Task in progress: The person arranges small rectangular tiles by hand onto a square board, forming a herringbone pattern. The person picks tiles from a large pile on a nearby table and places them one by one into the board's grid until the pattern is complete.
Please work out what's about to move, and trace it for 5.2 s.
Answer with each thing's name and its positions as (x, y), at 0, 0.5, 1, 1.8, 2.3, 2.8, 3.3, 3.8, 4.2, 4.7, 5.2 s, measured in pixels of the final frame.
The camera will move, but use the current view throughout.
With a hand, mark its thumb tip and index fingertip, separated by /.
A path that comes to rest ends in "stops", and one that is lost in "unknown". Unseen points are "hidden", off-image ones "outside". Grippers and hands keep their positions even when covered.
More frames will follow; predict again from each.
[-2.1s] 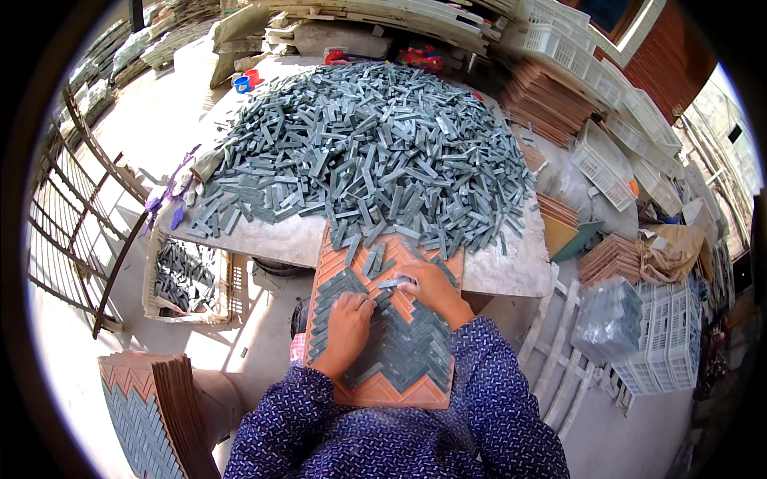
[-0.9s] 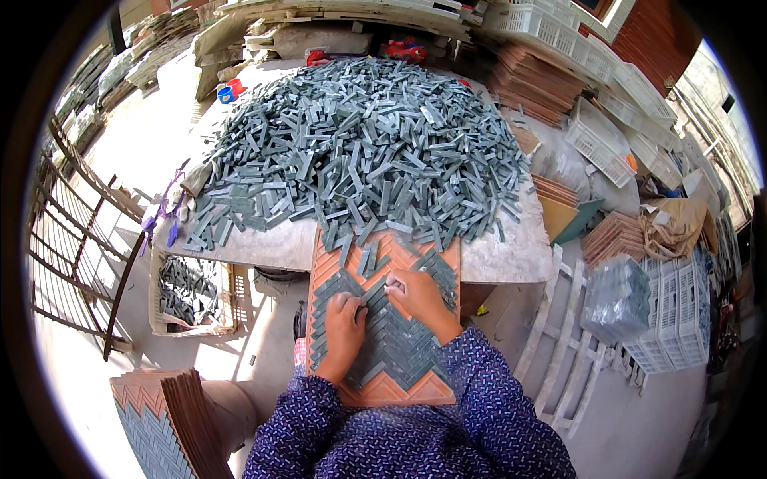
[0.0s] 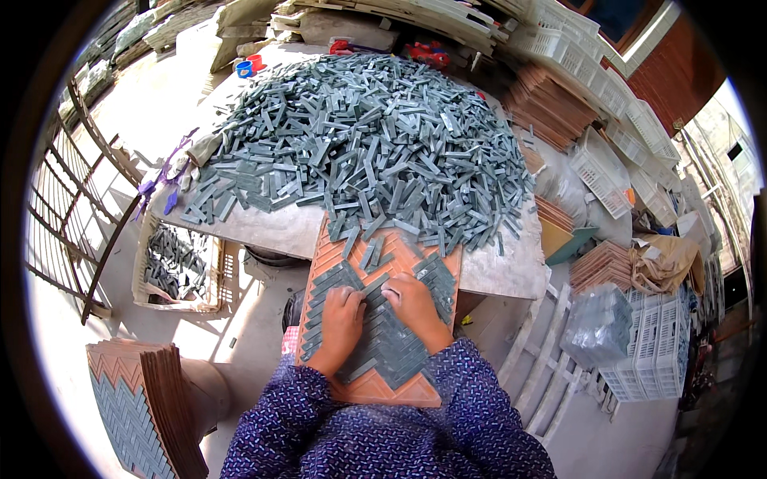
left hand: (364, 306)/(363, 295) (376, 327)/(365, 288) (380, 328)/(371, 293) stops
right hand: (387, 290)/(389, 285) (385, 286)/(389, 277) (384, 287)/(388, 283) (400, 271)/(397, 260) (396, 271)/(392, 261) (389, 253)/(392, 244) (392, 262)/(397, 257) (381, 256)/(378, 249) (372, 268)/(374, 262) (366, 263)/(367, 257) (384, 242)/(382, 233)

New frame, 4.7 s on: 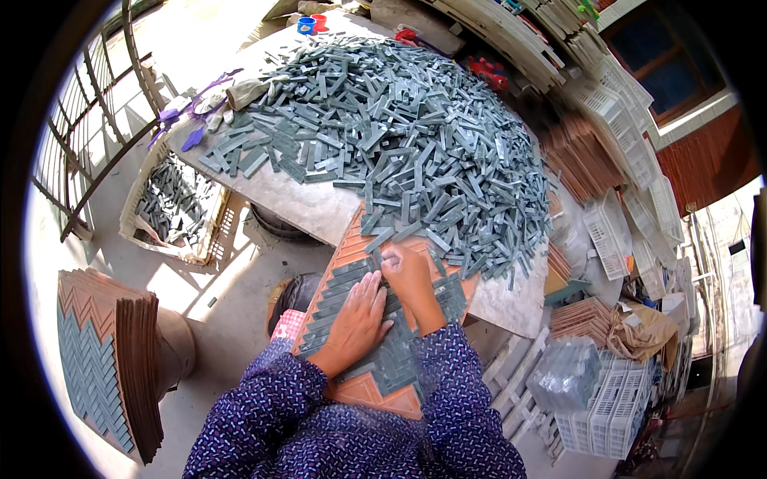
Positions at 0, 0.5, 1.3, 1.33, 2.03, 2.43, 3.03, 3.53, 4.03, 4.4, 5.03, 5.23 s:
small gray rectangular tile: (380, 241) (380, 241) (380, 241) (380, 241) (373, 242) (355, 257) (359, 256) hidden hidden hidden hidden hidden
small gray rectangular tile: (406, 232) (410, 232) (383, 250) (383, 250) hidden hidden hidden hidden hidden hidden hidden hidden
right hand: (383, 263)/(384, 256) (406, 246)/(405, 236) (377, 259)/(388, 253) (377, 259)/(388, 253) (374, 235)/(384, 227) (369, 250)/(368, 245) (390, 252)/(392, 247) (382, 260)/(384, 251) (406, 246)/(409, 239) (415, 295)/(421, 283) (404, 316)/(412, 308) (428, 290)/(436, 282)

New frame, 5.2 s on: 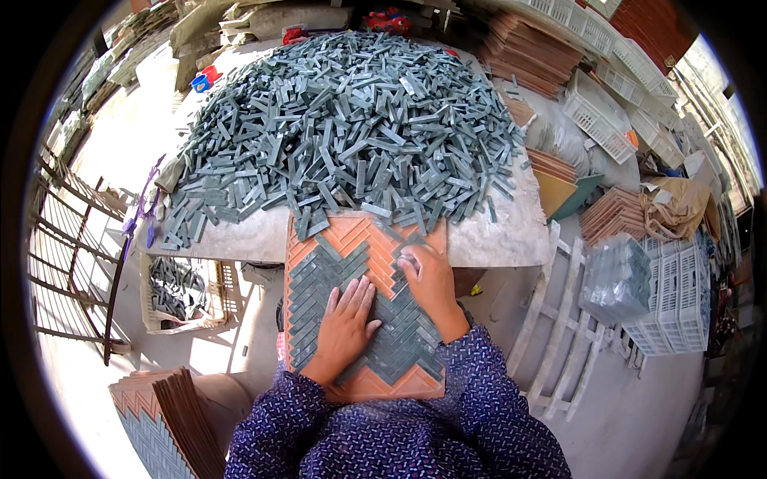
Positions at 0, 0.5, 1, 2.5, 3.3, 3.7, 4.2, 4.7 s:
left hand: (377, 323)/(372, 284) (381, 323)/(372, 286) (387, 321)/(377, 282) (397, 318)/(387, 282) (399, 319)/(387, 283) unknown
right hand: (401, 262)/(405, 250) (388, 275)/(390, 263) (391, 276)/(392, 267) (386, 260)/(381, 255) (394, 219)/(404, 210) (386, 248)/(396, 240) (386, 258)/(385, 240) (426, 238)/(428, 234)

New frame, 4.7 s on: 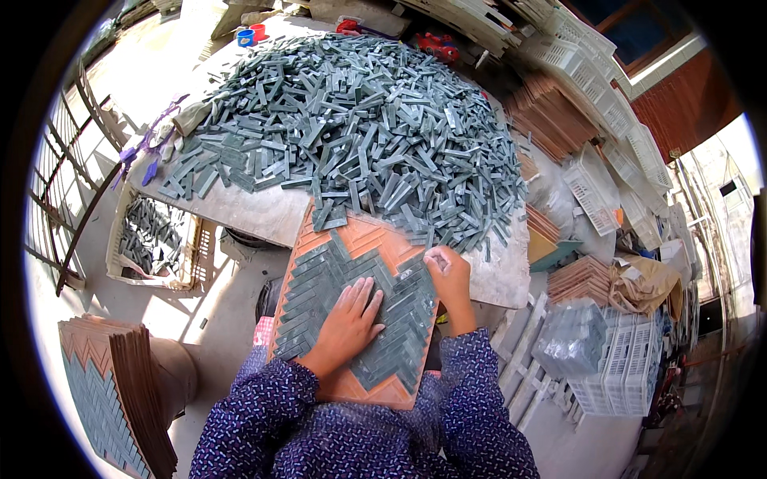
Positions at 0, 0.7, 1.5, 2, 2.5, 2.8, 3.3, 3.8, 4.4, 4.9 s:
small gray rectangular tile: hidden hidden hidden hidden (449, 243) (438, 244) (398, 232) (372, 247) hidden hidden
left hand: (381, 326)/(378, 291) (387, 311)/(385, 277) (390, 311)/(386, 279) (390, 310)/(386, 278) (392, 312)/(385, 274) (393, 312)/(386, 274) (398, 313)/(391, 276) (398, 311)/(391, 276) (397, 312)/(392, 282) (327, 235)/(316, 222)
right hand: (424, 260)/(427, 256) (422, 244)/(430, 237) (392, 259)/(393, 252) (384, 250)/(384, 241) (434, 245)/(449, 237) (436, 247)/(445, 232) (388, 230)/(397, 231) (383, 239)/(389, 237) (369, 254)/(370, 247) (361, 249)/(365, 248)

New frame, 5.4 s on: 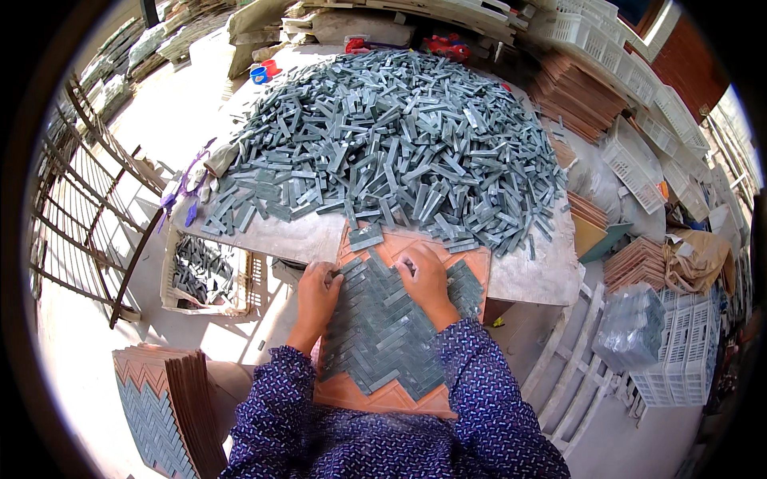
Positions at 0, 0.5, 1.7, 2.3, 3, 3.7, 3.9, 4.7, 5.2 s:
small gray rectangular tile: (409, 266) (410, 268) (406, 269) (407, 270) (402, 268) (445, 294) (445, 294) (442, 305) hidden
left hand: (339, 278)/(334, 271) (347, 265)/(343, 260) (343, 256)/(344, 255) (348, 239)/(357, 222) (348, 228)/(346, 208) (336, 311)/(326, 289) (333, 317)/(321, 295) (373, 301)/(362, 262) unknown
right hand: (400, 264)/(406, 263) (400, 263)/(405, 262) (400, 265)/(404, 263) (400, 264)/(404, 262) (397, 263)/(401, 261) (463, 331)/(473, 317) (466, 335)/(487, 316) (445, 305)/(444, 297) (440, 297)/(442, 291)

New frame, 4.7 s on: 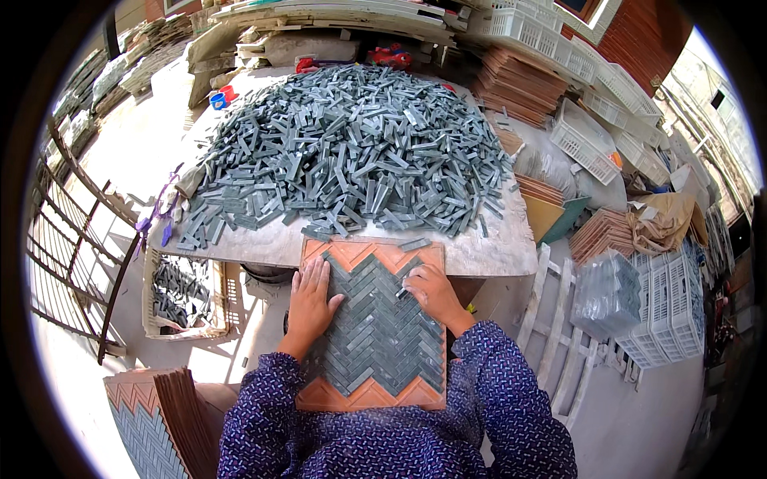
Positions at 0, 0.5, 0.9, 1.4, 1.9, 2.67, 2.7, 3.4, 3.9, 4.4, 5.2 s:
right hand: (408, 291)/(405, 284) (401, 283)/(402, 277) (405, 279)/(400, 271) (415, 285)/(408, 279) (415, 306)/(399, 294) (435, 227)/(431, 211) (440, 214)/(439, 195) (377, 210)/(369, 189) (439, 292)/(454, 263) (415, 312)/(431, 275) (425, 343)/(429, 321)

